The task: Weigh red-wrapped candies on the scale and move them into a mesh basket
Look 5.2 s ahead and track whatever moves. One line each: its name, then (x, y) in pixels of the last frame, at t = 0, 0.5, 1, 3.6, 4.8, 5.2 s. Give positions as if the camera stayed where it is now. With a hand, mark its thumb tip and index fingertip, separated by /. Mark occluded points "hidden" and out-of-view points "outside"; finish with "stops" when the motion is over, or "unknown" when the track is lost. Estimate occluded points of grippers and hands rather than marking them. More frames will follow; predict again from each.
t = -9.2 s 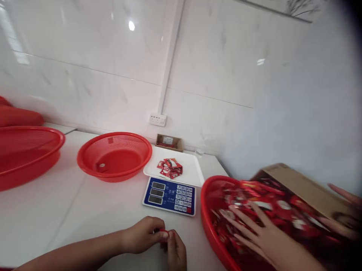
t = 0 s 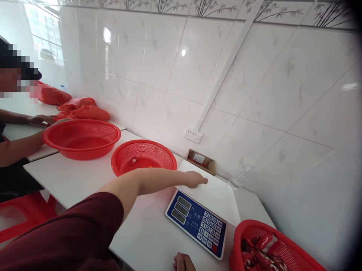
red and yellow candy packet: hidden hidden hidden outside (259, 219) (198, 175)
dark red candy packet: hidden hidden hidden hidden (265, 208) (215, 188)
left hand: (197, 184)/(206, 185) (163, 174)/(168, 167) (186, 237)/(187, 243) (179, 246)/(186, 248) (177, 249)/(184, 251) (175, 246)/(184, 250)

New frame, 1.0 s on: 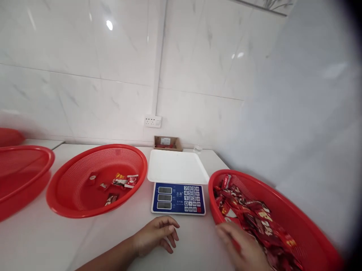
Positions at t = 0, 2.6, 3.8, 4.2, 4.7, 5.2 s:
red and yellow candy packet: hidden (240, 201) (220, 173) (168, 161) stops
dark red candy packet: hidden hidden (223, 167) (185, 169) (171, 173) (171, 173)
left hand: (176, 227)/(178, 228) (172, 241)/(179, 235) (172, 245)/(179, 237) stops
right hand: (216, 229)/(214, 233) (248, 204)/(250, 206) (235, 172)/(236, 170) (195, 171)/(195, 171) (189, 166)/(191, 160) (162, 165)/(166, 158)

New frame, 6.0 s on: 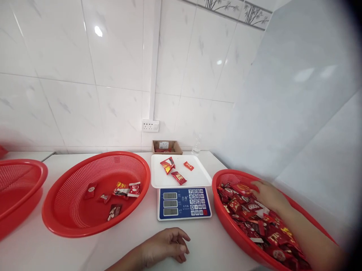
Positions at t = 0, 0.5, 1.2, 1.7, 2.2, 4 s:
pair of red-wrapped candies: hidden (228, 191) (196, 168) (189, 171) (179, 170) (185, 174)
right hand: (249, 191)/(245, 186) (233, 198)/(226, 195) (201, 163)/(196, 159) (194, 165)/(190, 162) (173, 169)/(176, 161) (250, 204)/(245, 207)

